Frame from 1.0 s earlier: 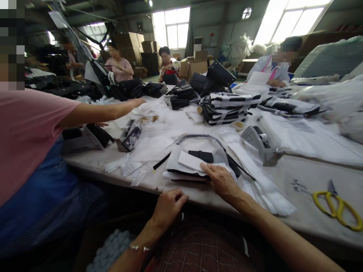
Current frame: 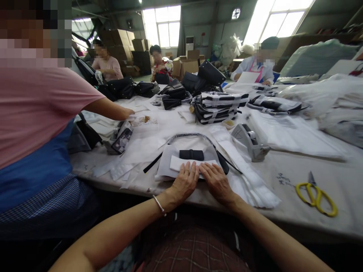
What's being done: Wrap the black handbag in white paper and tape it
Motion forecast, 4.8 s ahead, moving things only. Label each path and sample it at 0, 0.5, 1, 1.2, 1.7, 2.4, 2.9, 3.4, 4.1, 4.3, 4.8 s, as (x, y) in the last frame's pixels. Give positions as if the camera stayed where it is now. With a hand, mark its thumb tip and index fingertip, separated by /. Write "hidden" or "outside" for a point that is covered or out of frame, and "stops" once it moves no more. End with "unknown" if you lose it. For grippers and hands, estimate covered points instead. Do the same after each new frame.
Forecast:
black handbag: (192, 161) (191, 160) (188, 158) (188, 158) (188, 159) (188, 159) (187, 155) (182, 150) (186, 153) (190, 158) (189, 158)
folded white paper pad: (192, 165) (191, 164) (188, 163) (187, 163) (189, 164) (189, 164) (186, 157) (178, 149) (184, 153) (190, 159) (189, 158)
white wrapping sheet: (166, 162) (164, 160) (161, 158) (161, 159) (161, 162) (161, 162) (159, 156) (154, 156) (158, 156) (164, 157) (165, 156)
long white paper strip: hidden hidden hidden hidden hidden hidden (237, 171) (232, 175) (207, 189) (206, 187) (206, 186)
left hand: (194, 178)/(198, 168) (192, 173)/(197, 165) (189, 170)/(194, 163) (190, 170)/(195, 162) (190, 173)/(196, 166) (189, 170)/(196, 165) (185, 165)/(192, 158) (179, 160)/(182, 148) (184, 163)/(190, 153) (191, 168)/(197, 161) (195, 169)/(199, 163)
right hand: (207, 175)/(198, 168) (201, 177)/(196, 166) (199, 172)/(194, 169) (199, 173)/(194, 171) (222, 127)/(221, 124) (224, 121)/(225, 121) (239, 161)/(239, 160) (226, 162)/(225, 164) (202, 166)/(198, 161) (220, 183)/(213, 181) (199, 148)/(198, 152)

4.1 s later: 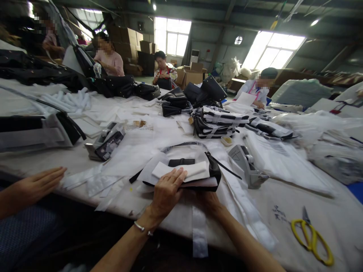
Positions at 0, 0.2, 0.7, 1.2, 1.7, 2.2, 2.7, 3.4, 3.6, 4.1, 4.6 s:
black handbag: (181, 171) (185, 176) stops
folded white paper pad: (181, 172) (187, 180) stops
white wrapping sheet: (149, 171) (156, 172) stops
left hand: (178, 184)/(187, 172) (186, 190)/(193, 183) (190, 191)/(195, 184) (191, 191)/(194, 184) (191, 191)/(194, 184) (191, 191)/(194, 184) (191, 191)/(198, 180) (192, 192)/(198, 183) (192, 193)/(200, 185) (193, 194)/(199, 184) (197, 194)/(199, 187)
right hand: (196, 186)/(193, 179) (215, 213)/(209, 208) (196, 167)/(195, 171) (195, 156)/(198, 157) (194, 152)/(200, 153) (199, 162)/(201, 151) (203, 188)/(200, 190) (195, 165)/(197, 171) (200, 166)/(198, 168) (202, 198)/(198, 185) (202, 193)/(201, 190)

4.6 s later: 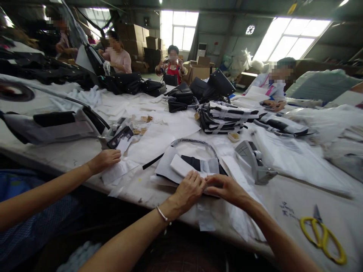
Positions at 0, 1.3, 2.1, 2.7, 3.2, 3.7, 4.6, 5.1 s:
long white paper strip: (205, 204) (205, 209) (208, 209) (203, 211) (206, 210) (206, 208) (208, 185) (210, 185)
left hand: (202, 186)/(203, 180) (202, 189)/(210, 182) (200, 189)/(211, 183) (203, 192)/(211, 184) (203, 192)/(211, 184) (203, 193)/(211, 185) (203, 193)/(206, 187) (204, 197)/(207, 180)
right hand: (207, 185)/(205, 183) (217, 220)/(214, 216) (216, 223)/(208, 220) (213, 221)/(206, 217) (214, 221)/(213, 222) (213, 216)/(209, 218) (212, 182)/(209, 181) (215, 184)/(215, 187)

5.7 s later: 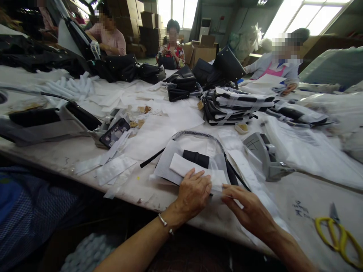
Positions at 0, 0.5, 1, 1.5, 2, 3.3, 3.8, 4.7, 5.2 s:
left hand: (210, 185)/(213, 182) (209, 190)/(214, 183) (209, 187)/(215, 181) (209, 192)/(216, 189) (208, 192)/(214, 194) (210, 194)/(215, 194) (212, 185)/(210, 189) (211, 182)/(210, 189) (210, 180)/(209, 186)
right hand: (225, 200)/(221, 201) (217, 188)/(210, 180) (223, 194)/(216, 190) (222, 199)/(213, 195) (220, 245)/(215, 227) (214, 208)/(214, 184) (218, 190)/(217, 194) (218, 185)/(220, 190) (217, 180)/(219, 185)

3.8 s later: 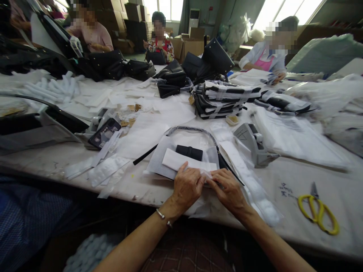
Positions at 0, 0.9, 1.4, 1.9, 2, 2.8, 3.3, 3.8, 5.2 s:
piece of clear tape: hidden hidden hidden hidden hidden hidden hidden (276, 150) (204, 169)
left hand: (203, 176)/(202, 180) (202, 174)/(202, 180) (201, 172)/(201, 177) (202, 171)/(201, 175) (203, 171)/(202, 174) (209, 187)/(210, 178) (206, 185)/(209, 179) (206, 184)/(209, 179) (204, 187)/(210, 176)
right hand: (209, 180)/(209, 184) (209, 175)/(211, 180) (208, 171)/(210, 176) (209, 170)/(212, 176) (209, 170)/(212, 176) (214, 168)/(215, 171) (269, 146)/(267, 152) (281, 158)/(281, 159) (208, 175)/(204, 169)

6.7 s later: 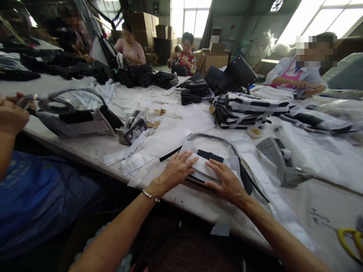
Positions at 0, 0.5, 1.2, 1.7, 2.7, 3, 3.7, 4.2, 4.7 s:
black handbag: (209, 165) (209, 166) (211, 166) (211, 166) (211, 160) (212, 157) (212, 152) (210, 143) (210, 143)
white foam roll: hidden hidden hidden hidden hidden hidden (216, 156) (212, 147) (211, 147)
folded white paper pad: (207, 168) (206, 170) (209, 172) (212, 173) (211, 159) (211, 155) (210, 146) (205, 138) (206, 137)
white wrapping sheet: (185, 150) (184, 151) (184, 158) (186, 157) (184, 150) (184, 148) (184, 145) (188, 142) (187, 143)
long white paper strip: (233, 171) (233, 172) (234, 174) (235, 174) (233, 168) (232, 164) (229, 153) (222, 143) (221, 143)
long white paper strip: (222, 221) hidden hidden hidden (225, 208) (210, 205) (190, 192) (171, 189) hidden
left hand: (193, 168)/(197, 157) (191, 173)/(195, 170) (190, 183)/(198, 174) (188, 178)/(196, 172) (186, 164)/(196, 159) (182, 166)/(194, 156) (182, 161)/(190, 150) (180, 158)/(184, 146) (180, 158)/(184, 147)
right hand: (205, 181)/(206, 164) (206, 184)/(205, 170) (209, 180)/(201, 171) (198, 188)/(199, 169) (228, 197)/(221, 194) (221, 184)/(218, 175) (192, 172)/(192, 164) (176, 195)/(176, 179) (210, 181)/(209, 172)

